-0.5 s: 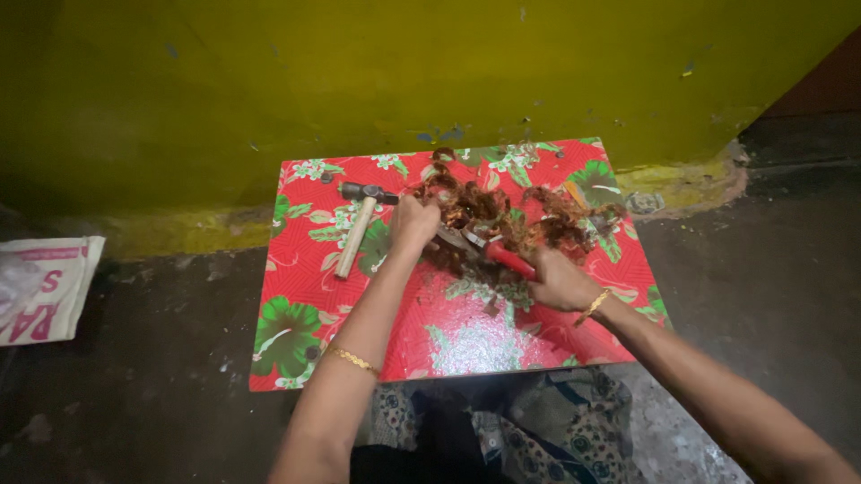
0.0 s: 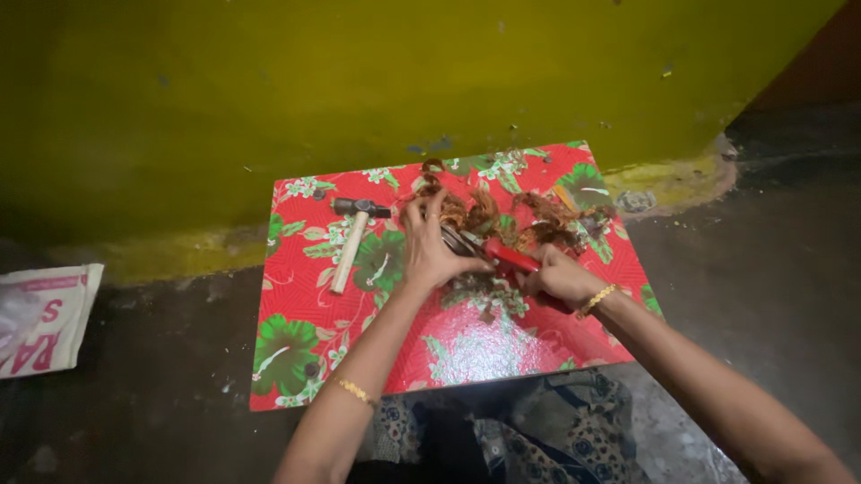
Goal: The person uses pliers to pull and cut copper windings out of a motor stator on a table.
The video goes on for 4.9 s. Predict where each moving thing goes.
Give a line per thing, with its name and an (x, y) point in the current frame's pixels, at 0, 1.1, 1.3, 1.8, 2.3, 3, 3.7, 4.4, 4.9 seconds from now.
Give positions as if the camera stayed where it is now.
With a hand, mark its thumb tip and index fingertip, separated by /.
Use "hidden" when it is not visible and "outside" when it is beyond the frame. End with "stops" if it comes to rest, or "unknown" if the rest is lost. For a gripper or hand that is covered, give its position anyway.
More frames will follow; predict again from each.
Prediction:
red-handled pliers: (503, 253) (501, 264) (493, 265) (489, 263) (487, 266) (488, 270) (496, 264) (486, 292) (490, 269)
left hand: (487, 269)/(443, 191) (471, 263)/(436, 199) (473, 261)/(436, 200) (472, 264)/(429, 196) (473, 268)/(422, 191) (470, 269)/(417, 192) (472, 270)/(416, 188) (470, 272)/(418, 182) (473, 265)/(412, 185)
right hand: (526, 290)/(525, 285) (535, 293)/(522, 280) (522, 292)/(503, 268) (515, 297)/(496, 266) (517, 303)/(511, 294) (516, 303)/(500, 272) (534, 287)/(519, 265) (507, 325)/(507, 322) (524, 308)/(505, 265)

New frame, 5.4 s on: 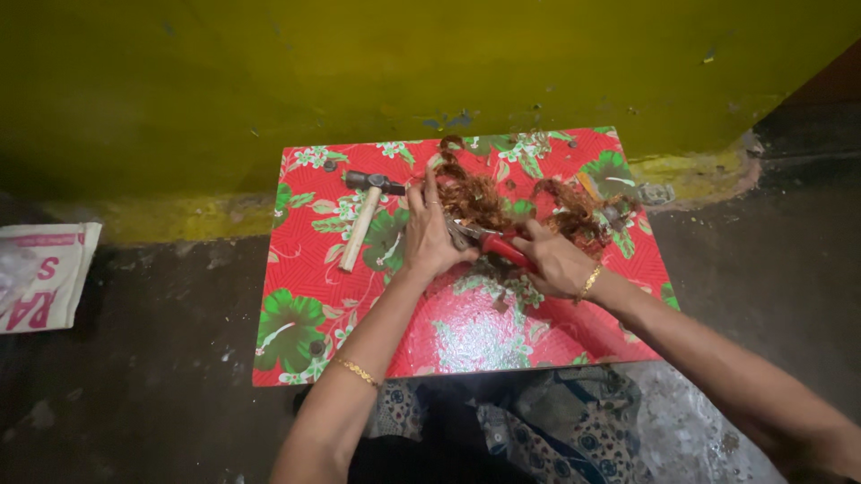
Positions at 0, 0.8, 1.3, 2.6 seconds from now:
red-handled pliers: (496, 245) (497, 270) (511, 254) (509, 262)
left hand: (477, 256)/(419, 165) (482, 265)/(442, 189) (491, 258)/(453, 193) (492, 267)/(448, 203)
right hand: (524, 273)/(502, 240) (502, 302)/(508, 279) (520, 278)/(515, 287) (538, 300)/(515, 273)

